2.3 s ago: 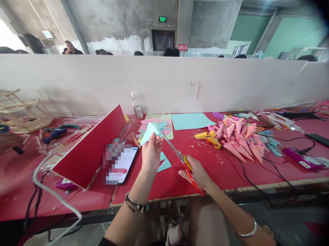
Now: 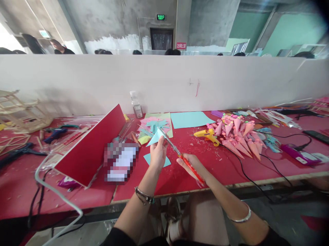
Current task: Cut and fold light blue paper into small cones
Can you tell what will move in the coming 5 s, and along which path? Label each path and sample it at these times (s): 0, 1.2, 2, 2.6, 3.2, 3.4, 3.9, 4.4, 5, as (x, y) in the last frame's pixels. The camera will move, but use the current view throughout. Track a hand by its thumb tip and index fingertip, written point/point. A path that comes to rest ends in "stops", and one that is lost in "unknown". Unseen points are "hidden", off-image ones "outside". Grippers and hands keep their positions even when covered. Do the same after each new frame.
scissors with red and yellow handles: (181, 156) (197, 154) (189, 145) stops
light blue paper triangle: (156, 137) (152, 159) (149, 150) stops
left hand: (163, 137)/(163, 135) (155, 162)/(149, 172) (158, 166)/(163, 158) stops
right hand: (176, 160)/(186, 165) (199, 158)/(203, 158) (176, 129)/(174, 123) (177, 128)/(177, 126) (178, 129)/(176, 124) (176, 129)/(177, 124) (176, 128)/(177, 126) (181, 129)/(177, 126) (176, 129)/(177, 125)

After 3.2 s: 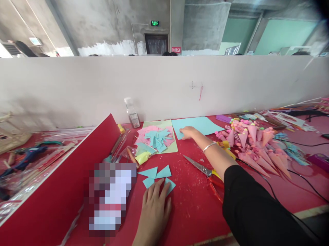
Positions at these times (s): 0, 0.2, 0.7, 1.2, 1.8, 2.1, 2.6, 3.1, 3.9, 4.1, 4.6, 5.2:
left hand: (165, 199)/(170, 185) (165, 199)/(170, 185) (165, 198)/(170, 185) (165, 199)/(170, 185) (165, 199)/(171, 185) (165, 198)/(171, 185) (166, 198)/(171, 185) (165, 199)/(171, 185) (170, 191)/(174, 179) (183, 167)/(184, 159) (188, 132)/(186, 132) (187, 135)/(184, 132)

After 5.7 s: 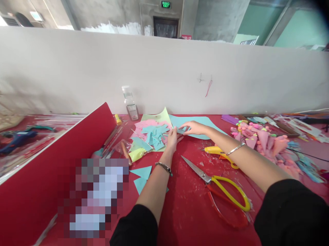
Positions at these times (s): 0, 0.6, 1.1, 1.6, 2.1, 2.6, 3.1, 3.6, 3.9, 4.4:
light blue paper sheet: (198, 126) (198, 127) (200, 101) (209, 96) (215, 230) outside (189, 210) (190, 207) (191, 208) outside
left hand: (176, 127)/(180, 128) (175, 130)/(179, 129) (184, 137)/(181, 126) (100, 189)/(118, 171) outside/(98, 218) outside outside/(176, 230) (187, 242)/(192, 219) outside/(190, 217) (198, 224)/(186, 204)
right hand: (184, 135)/(179, 130) (180, 134)/(179, 129) (209, 85)/(211, 89) (316, 42)/(287, 82) unknown

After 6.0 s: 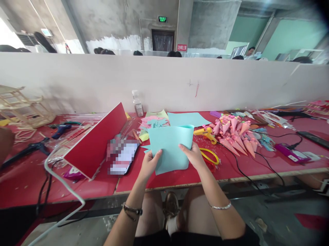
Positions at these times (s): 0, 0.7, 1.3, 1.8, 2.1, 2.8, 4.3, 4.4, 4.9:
scissors with red and yellow handles: (208, 156) (208, 156) (208, 156) (208, 156) (198, 151) (208, 150) stops
light blue paper sheet: (171, 148) (172, 149) (164, 180) (159, 182) (157, 182) (169, 182) (171, 164) stops
left hand: (162, 150)/(163, 153) (165, 152)/(168, 156) (163, 164)/(146, 168) (158, 166)/(145, 171) (156, 166)/(143, 173) (167, 169)/(154, 173) (178, 177)/(180, 165) (175, 178)/(178, 165) (173, 179)/(176, 167)
right hand: (179, 145)/(178, 145) (180, 146)/(180, 147) (183, 144)/(183, 151) (193, 142)/(191, 148) (196, 154)/(197, 149) (207, 157)/(205, 147) (188, 152)/(190, 155) (188, 152)/(190, 155) (214, 158)/(213, 154)

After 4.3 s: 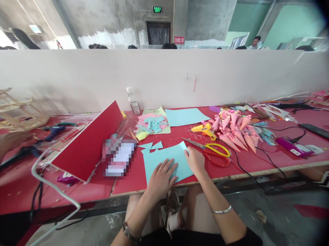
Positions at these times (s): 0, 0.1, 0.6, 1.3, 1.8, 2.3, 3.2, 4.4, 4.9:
scissors with red and yellow handles: (207, 148) (207, 148) (205, 148) (204, 148) (199, 140) stops
light blue paper sheet: (168, 164) (168, 164) (170, 164) (169, 163) (167, 155) stops
left hand: (176, 177)/(178, 165) (173, 178)/(175, 165) (171, 180)/(174, 166) (169, 181)/(171, 169) (167, 178)/(170, 166) (166, 178)/(169, 166) (166, 177)/(170, 165) (177, 120)/(178, 121) (174, 122)/(177, 123)
right hand: (187, 150)/(188, 153) (186, 150)/(188, 153) (213, 156)/(212, 151) (203, 154)/(201, 149) (172, 124)/(174, 123) (167, 128)/(173, 121) (170, 127)/(174, 125) (178, 120)/(176, 120) (141, 140)/(130, 143)

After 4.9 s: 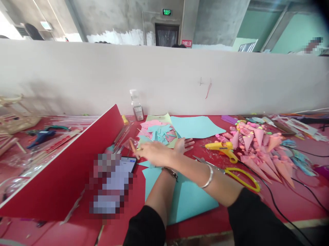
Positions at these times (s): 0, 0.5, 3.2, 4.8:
scissors with red and yellow handles: (226, 174) (226, 174) (228, 176) (196, 144)
light blue paper sheet: (186, 195) (186, 195) (186, 195) (179, 202)
light blue paper sheet: (196, 126) (196, 126) (158, 177) (176, 105)
left hand: (185, 135)/(188, 135) (184, 135)/(188, 135) (147, 224)/(147, 211) (171, 120)/(174, 122)
right hand: (144, 159)/(130, 164) (169, 129)/(165, 127) (241, 190)/(230, 177) (194, 174)/(189, 168)

